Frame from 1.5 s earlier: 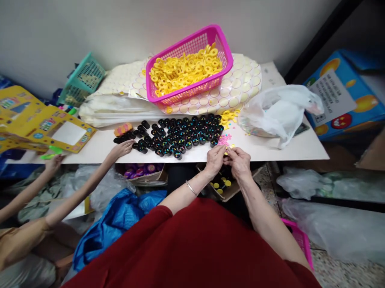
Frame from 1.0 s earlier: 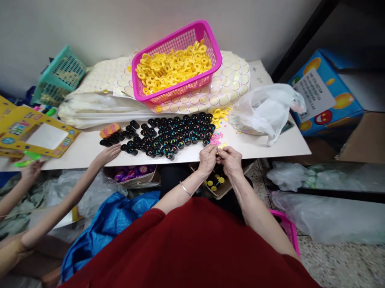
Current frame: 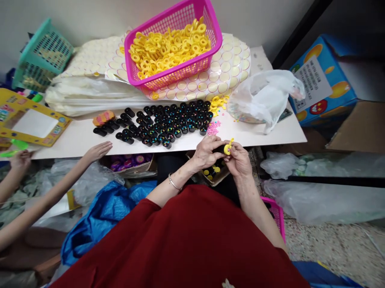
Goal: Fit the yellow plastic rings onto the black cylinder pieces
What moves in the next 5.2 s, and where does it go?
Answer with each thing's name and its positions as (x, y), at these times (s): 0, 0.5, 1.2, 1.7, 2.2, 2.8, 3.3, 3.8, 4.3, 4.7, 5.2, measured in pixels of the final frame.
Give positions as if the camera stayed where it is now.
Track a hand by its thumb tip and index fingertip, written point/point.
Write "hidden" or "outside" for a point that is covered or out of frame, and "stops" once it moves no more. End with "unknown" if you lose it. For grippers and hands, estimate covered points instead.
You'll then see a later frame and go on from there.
yellow plastic ring: (228, 149) (234, 154) (243, 186) (232, 182) hidden hidden hidden hidden hidden hidden hidden
black cylinder piece: (223, 149) (230, 155) (239, 183) hidden hidden hidden hidden hidden hidden hidden hidden
black cylinder piece: (203, 131) (203, 131) (203, 131) (203, 131) (202, 131) (204, 135) (207, 138) stops
left hand: (229, 154)/(230, 144) (238, 162)/(243, 150) (247, 198)/(252, 186) (233, 194)/(241, 183) (206, 133)/(199, 134) (205, 136)/(204, 135) (209, 140)/(207, 138) stops
right hand: (229, 147)/(229, 145) (245, 151)/(238, 152) (243, 190)/(236, 168) (227, 183)/(223, 168) (208, 163)/(208, 157) (223, 113)/(220, 116) (222, 133)/(220, 136) (222, 136)/(220, 139) (222, 138)/(221, 140) (223, 133)/(221, 135) (226, 130)/(225, 132)

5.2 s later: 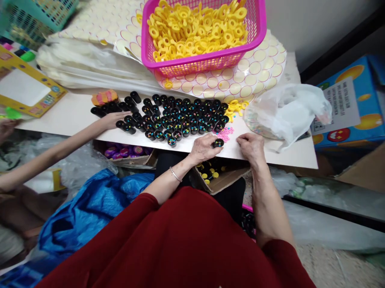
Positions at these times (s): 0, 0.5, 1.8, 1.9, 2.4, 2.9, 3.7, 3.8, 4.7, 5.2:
black cylinder piece: (218, 143) (219, 143) (219, 140) (218, 140) (222, 142) (240, 150) (234, 149) (232, 148) (242, 149) (241, 149)
yellow plastic ring: hidden hidden hidden hidden (241, 134) (245, 152) (237, 148) (234, 148) (244, 149) (242, 150)
left hand: (220, 146)/(217, 143) (221, 146)/(218, 142) (222, 146)/(217, 140) (222, 147)/(218, 140) (224, 147)/(222, 141) (242, 156)/(236, 148) (235, 153)/(237, 149) (234, 152)/(237, 149) (243, 146)/(242, 151) (244, 146)/(241, 149)
right hand: (238, 138)/(235, 139) (226, 140)/(222, 142) (237, 107)/(234, 106) (237, 107)/(233, 106) (244, 135)/(244, 130) (243, 153)/(242, 150) (237, 152)/(237, 145) (236, 152)/(236, 145) (243, 149)/(244, 145) (247, 146)/(243, 148)

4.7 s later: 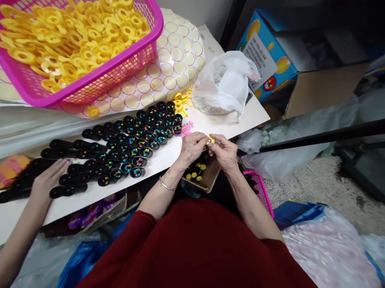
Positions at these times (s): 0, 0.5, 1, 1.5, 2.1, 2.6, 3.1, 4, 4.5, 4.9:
black cylinder piece: (208, 144) (207, 145) (206, 147) (225, 173) (223, 178) (220, 180) hidden hidden hidden hidden
yellow plastic ring: (211, 140) (209, 142) (211, 146) (226, 175) (229, 182) (225, 183) (203, 169) hidden hidden hidden
black cylinder piece: (177, 129) (177, 129) (177, 129) (177, 129) (177, 129) (177, 129) (179, 136) (186, 139) (188, 143) (188, 142)
left hand: (208, 137)/(210, 142) (209, 138)/(209, 141) (221, 155)/(212, 135) (228, 187)/(230, 150) (230, 192)/(238, 161) (224, 191)/(232, 166) (191, 137)/(187, 132) (188, 141)/(188, 138) (197, 146)/(190, 138) (197, 146)/(191, 138)
right hand: (209, 141)/(209, 136) (211, 136)/(210, 138) (219, 145)/(218, 144) (229, 157)/(222, 161) (229, 186)/(220, 167) (225, 191)/(213, 170) (198, 171)/(198, 164) (201, 165)/(201, 165) (194, 126)/(191, 128) (201, 128)/(198, 129)

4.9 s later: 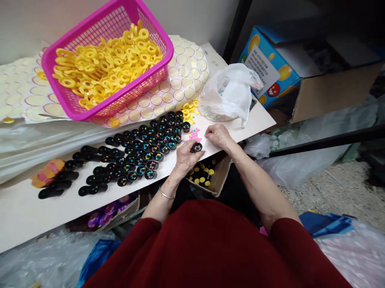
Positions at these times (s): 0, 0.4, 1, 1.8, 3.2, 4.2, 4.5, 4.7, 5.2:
black cylinder piece: (197, 147) (198, 147) (198, 148) (200, 148) (198, 148) (219, 140) stops
yellow plastic ring: hidden hidden hidden hidden (195, 125) (225, 139) (223, 135) (224, 136) (223, 139)
left hand: (205, 150)/(199, 143) (204, 151)/(200, 145) (200, 151)/(202, 148) (204, 152)/(201, 146) (205, 151)/(201, 144) (224, 144)/(224, 141) (224, 142)/(226, 138) (222, 133)/(225, 130) (225, 131)/(225, 133)
right hand: (208, 134)/(205, 135) (208, 138)/(205, 140) (202, 147)/(200, 151) (194, 121)/(193, 123) (197, 124)/(194, 120) (227, 143)/(224, 136) (224, 138)/(220, 131) (222, 138)/(222, 127) (227, 130)/(222, 134)

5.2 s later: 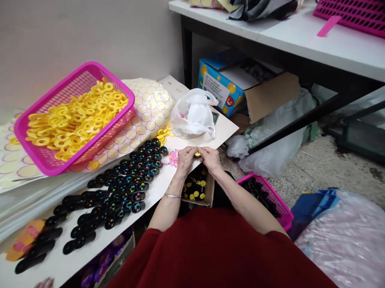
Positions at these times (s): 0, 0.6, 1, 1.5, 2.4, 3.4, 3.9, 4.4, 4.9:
black cylinder piece: (196, 155) (197, 155) (197, 155) (197, 155) (197, 157) (196, 156) (219, 183) (236, 190) (238, 197)
yellow plastic ring: (198, 154) (197, 153) (199, 153) (199, 151) (199, 154) (198, 153) (226, 183) (238, 199) (239, 206)
left hand: (197, 148)/(199, 149) (197, 147)/(199, 150) (198, 149)/(199, 148) (200, 155)/(201, 151) (197, 149)/(199, 150) (208, 154)/(204, 151) (231, 189)/(228, 175) (242, 204)/(239, 181) (249, 208)/(242, 192)
right hand: (198, 147)/(196, 150) (199, 145)/(199, 150) (202, 157)/(204, 152) (203, 156)/(202, 153) (196, 146)/(199, 151) (195, 146)/(201, 152) (226, 185)/(218, 172) (237, 205)/(235, 180) (236, 206)/(236, 189)

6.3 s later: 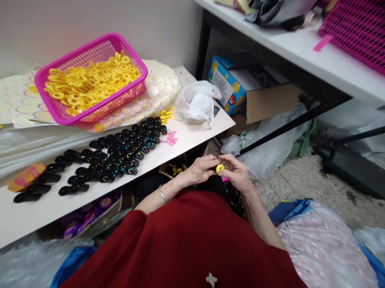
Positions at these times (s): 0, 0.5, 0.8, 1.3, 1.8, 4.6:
black cylinder piece: (216, 169) (214, 165) (199, 165) (190, 163) (184, 167) hidden
yellow plastic ring: (220, 169) (219, 166) (203, 166) (193, 162) (190, 170) hidden
left hand: (220, 173)/(222, 170) (220, 168)/(218, 168) (207, 166)/(207, 164) (198, 165)/(194, 158) (185, 168)/(185, 162) unknown
right hand: (218, 173)/(220, 158) (217, 166)/(210, 158) (203, 167)/(199, 159) (197, 157)/(189, 158) (185, 172)/(185, 163) unknown

